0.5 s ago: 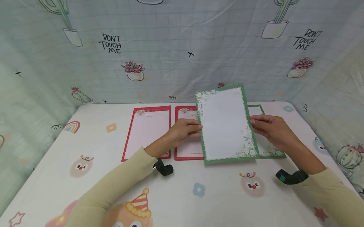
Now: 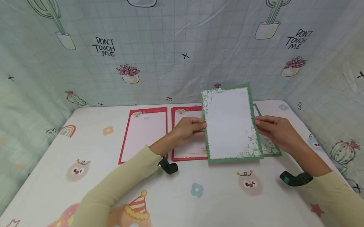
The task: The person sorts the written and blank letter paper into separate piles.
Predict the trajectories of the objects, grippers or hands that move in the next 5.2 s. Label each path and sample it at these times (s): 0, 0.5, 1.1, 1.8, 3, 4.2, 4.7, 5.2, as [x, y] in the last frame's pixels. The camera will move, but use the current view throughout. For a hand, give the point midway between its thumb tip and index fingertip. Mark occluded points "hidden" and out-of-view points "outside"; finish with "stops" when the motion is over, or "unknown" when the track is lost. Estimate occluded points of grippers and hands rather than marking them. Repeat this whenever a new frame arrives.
green-bordered floral letter sheet: [230, 123] [241, 124] [245, 123] [249, 121] [250, 121] [248, 125] stops
left hand: [206, 125] [216, 125] [219, 124] [224, 124] [227, 121] [226, 123] [224, 122] [217, 121]
right hand: [256, 122] [267, 123] [270, 121] [274, 119] [273, 119] [268, 120] stops

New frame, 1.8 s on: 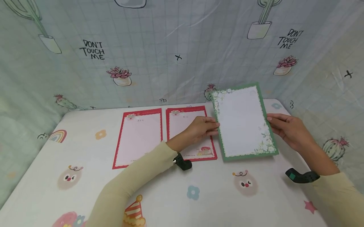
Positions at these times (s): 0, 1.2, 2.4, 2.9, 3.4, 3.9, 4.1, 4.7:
left hand: [218, 124] [222, 121] [221, 123] [219, 122] [212, 122] [180, 127] [166, 129] [158, 137]
right hand: [268, 118] [267, 119] [262, 119] [262, 120] [262, 120] [244, 126] [235, 131] [215, 135]

